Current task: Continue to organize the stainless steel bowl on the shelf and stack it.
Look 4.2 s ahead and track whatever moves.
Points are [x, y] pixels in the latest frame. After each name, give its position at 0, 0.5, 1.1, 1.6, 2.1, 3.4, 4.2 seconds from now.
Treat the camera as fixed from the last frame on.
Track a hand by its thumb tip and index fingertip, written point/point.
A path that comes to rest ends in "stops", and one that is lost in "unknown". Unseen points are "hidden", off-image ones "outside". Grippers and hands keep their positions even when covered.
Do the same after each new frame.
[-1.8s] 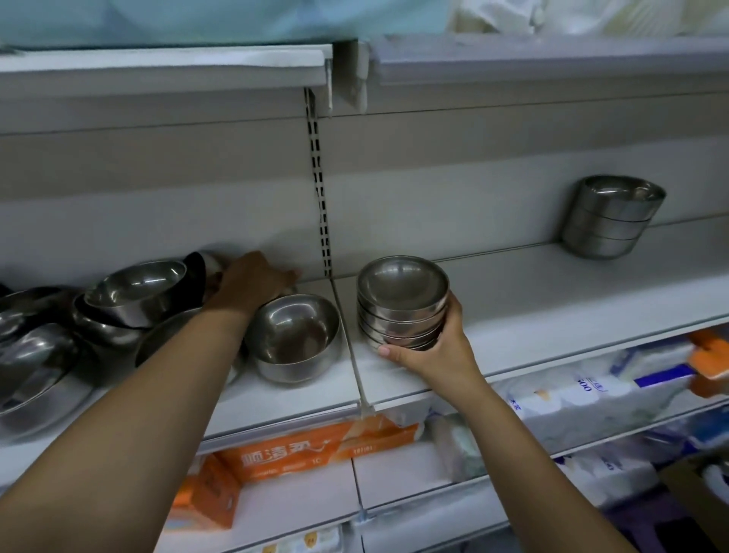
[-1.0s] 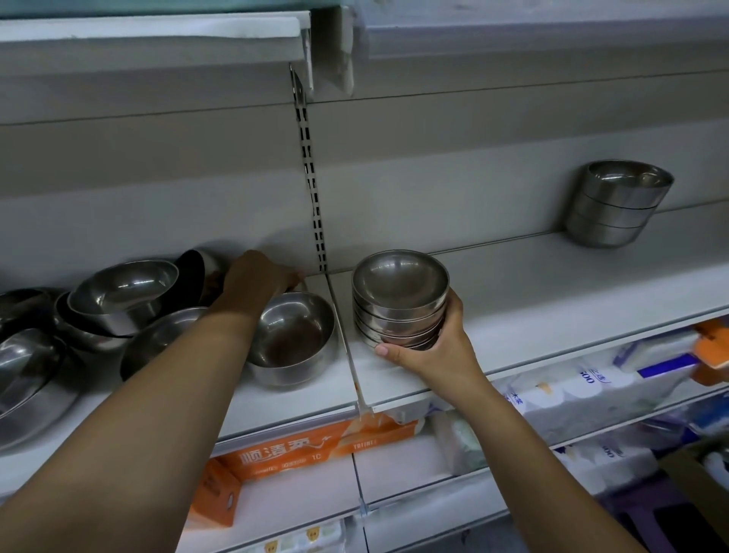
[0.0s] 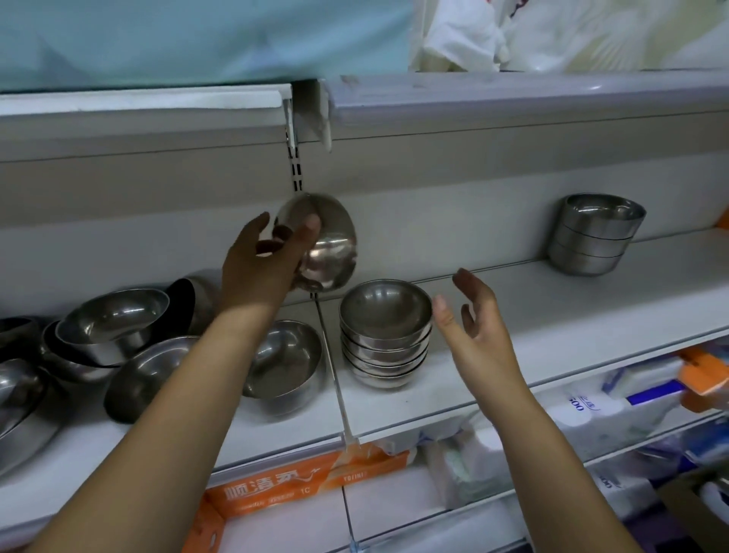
stack of small steel bowls: [386, 333] [386, 333] [386, 333] [386, 333] [390, 349] outside outside
small shallow steel bowl: [317, 242] [400, 249] [394, 285] [399, 298] [389, 299] outside outside
left hand: [316, 219]/[271, 210] [385, 255]/[350, 234] [378, 303]/[365, 269] [379, 330]/[364, 275] [383, 356]/[361, 289] [695, 346]/[646, 282] outside/[725, 223]
right hand: [437, 302]/[454, 268] [427, 264]/[413, 257] [410, 329]/[416, 258] [411, 337]/[416, 266] [405, 361]/[418, 299] [708, 358]/[718, 306] outside

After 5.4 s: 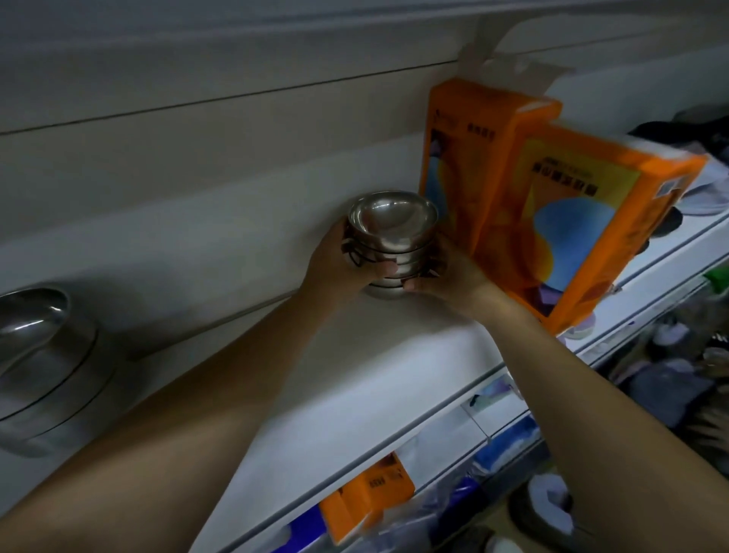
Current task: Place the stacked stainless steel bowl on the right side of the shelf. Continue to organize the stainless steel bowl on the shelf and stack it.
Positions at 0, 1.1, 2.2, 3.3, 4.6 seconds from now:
stack of small steel bowls: [391, 263] [346, 301] hidden hidden hidden
small shallow steel bowl: [393, 222] [350, 258] hidden hidden hidden
left hand: [399, 272]/[371, 221] [198, 482]/[168, 406] unknown
right hand: [403, 291]/[413, 235] [266, 427]/[311, 344] unknown

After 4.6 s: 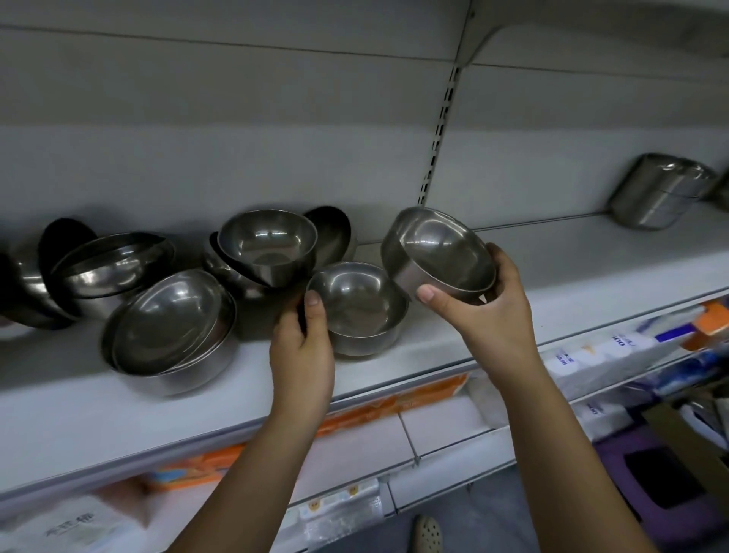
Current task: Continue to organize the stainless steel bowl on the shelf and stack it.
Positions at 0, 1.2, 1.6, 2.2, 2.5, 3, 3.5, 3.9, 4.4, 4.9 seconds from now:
deep steel bowl: [439, 258] [367, 299] stops
deep steel bowl: [357, 307] [358, 336] [370, 337] [377, 333] [377, 333] [371, 336] [364, 340] [363, 345] [362, 344] [369, 343]
deep steel bowl: [268, 245] [268, 245] [268, 240] [252, 243] [251, 239] [287, 200] [347, 234] [361, 257] stops
left hand: [308, 293]/[318, 290] [290, 285]/[304, 280] [322, 295]/[325, 280] [309, 284]/[310, 281] [310, 283]/[311, 280] [312, 287]/[315, 277] [307, 289]/[306, 273] [312, 291]/[325, 286] [317, 290]/[305, 264] [329, 291]/[310, 260]
right hand: [425, 296]/[478, 239] [380, 269]/[403, 220] [308, 222]/[303, 218] [285, 245]/[280, 239] [287, 226]/[281, 221] [339, 202]/[336, 186] [390, 252]/[389, 242] [396, 276]/[395, 276] [402, 283]/[396, 257] [408, 277]/[401, 241]

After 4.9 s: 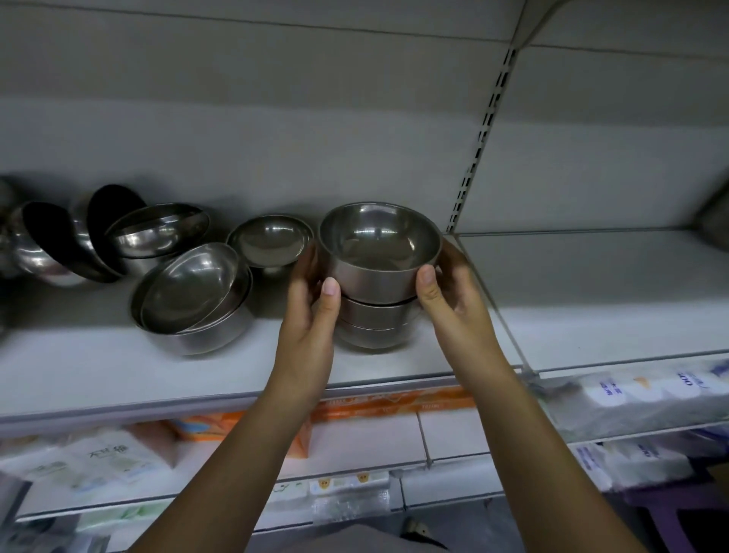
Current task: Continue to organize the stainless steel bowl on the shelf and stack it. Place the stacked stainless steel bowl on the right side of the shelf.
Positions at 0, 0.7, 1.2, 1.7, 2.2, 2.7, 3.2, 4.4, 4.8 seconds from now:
deep steel bowl: [375, 310] [375, 310] [373, 314] [514, 348] outside outside outside outside outside
deep steel bowl: [374, 336] [374, 336] [370, 339] [507, 374] outside outside outside [719, 240] [712, 241]
deep steel bowl: [379, 251] [376, 248] [378, 256] [539, 285] outside outside outside outside outside
left hand: [333, 278]/[321, 245] [341, 285]/[309, 242] [346, 291]/[324, 250] [501, 319]/[453, 268] outside outside outside [713, 227]/[677, 201] [702, 227]/[677, 203]
right hand: [417, 273]/[421, 235] [407, 281]/[416, 247] [412, 284]/[426, 247] [574, 321]/[561, 274] outside outside outside [717, 230]/outside outside/[709, 214]

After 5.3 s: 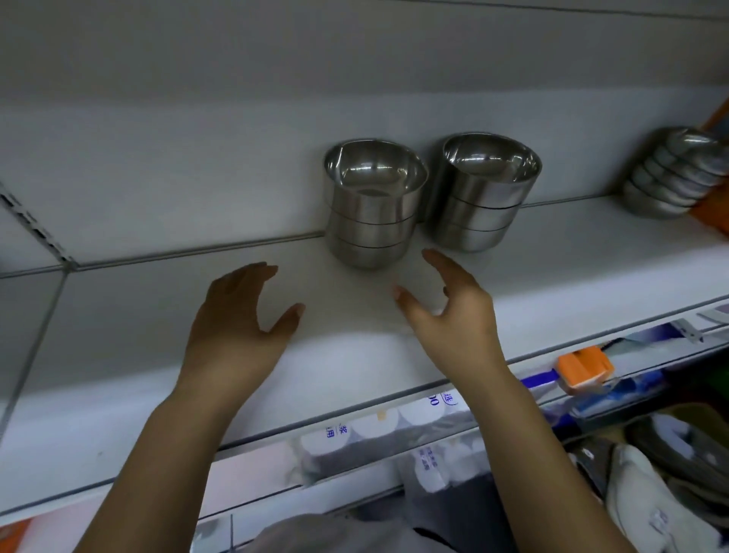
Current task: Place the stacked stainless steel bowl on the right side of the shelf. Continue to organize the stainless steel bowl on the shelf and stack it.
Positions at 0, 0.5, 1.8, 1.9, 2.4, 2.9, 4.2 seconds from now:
left hand: [297, 302]/[272, 264] [269, 431]/[245, 386] unknown
right hand: [399, 288]/[424, 251] [381, 417]/[395, 355] unknown

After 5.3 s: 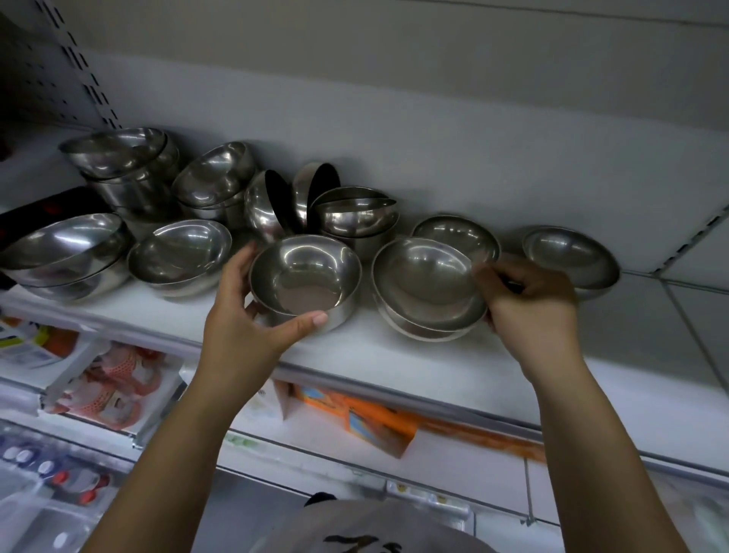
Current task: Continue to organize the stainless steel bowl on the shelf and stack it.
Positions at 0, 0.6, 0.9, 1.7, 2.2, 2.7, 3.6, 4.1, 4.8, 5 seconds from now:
small shallow steel bowl: [428, 288] [416, 316] [429, 318] [433, 312] [432, 314] [433, 330] [434, 342] [465, 323] [463, 315] [458, 315]
small shallow steel bowl: [457, 241] [457, 241] [457, 241] [451, 246] [463, 226] [438, 269] [438, 304] [469, 283] [465, 283] [455, 285]
small shallow steel bowl: [569, 260] [569, 260] [569, 260] [569, 260] [569, 260] [569, 260] [569, 260] [565, 263] [570, 230] [518, 248]
left hand: [324, 322]/[264, 241] [315, 317]/[282, 300] [368, 327]/[344, 315] [470, 375]/[409, 266] [466, 378]/[406, 263] [471, 371]/[391, 254] [481, 366]/[421, 276] [505, 340]/[464, 255] [511, 333]/[448, 252] [505, 335]/[444, 240]
right hand: [479, 268]/[477, 299] [463, 295]/[456, 310] [477, 298]/[466, 309] [478, 276]/[474, 267] [501, 252]/[505, 249] [483, 301]/[488, 298] [519, 313]/[521, 293] [556, 283]/[592, 257] [566, 273]/[595, 254] [534, 296]/[553, 258]

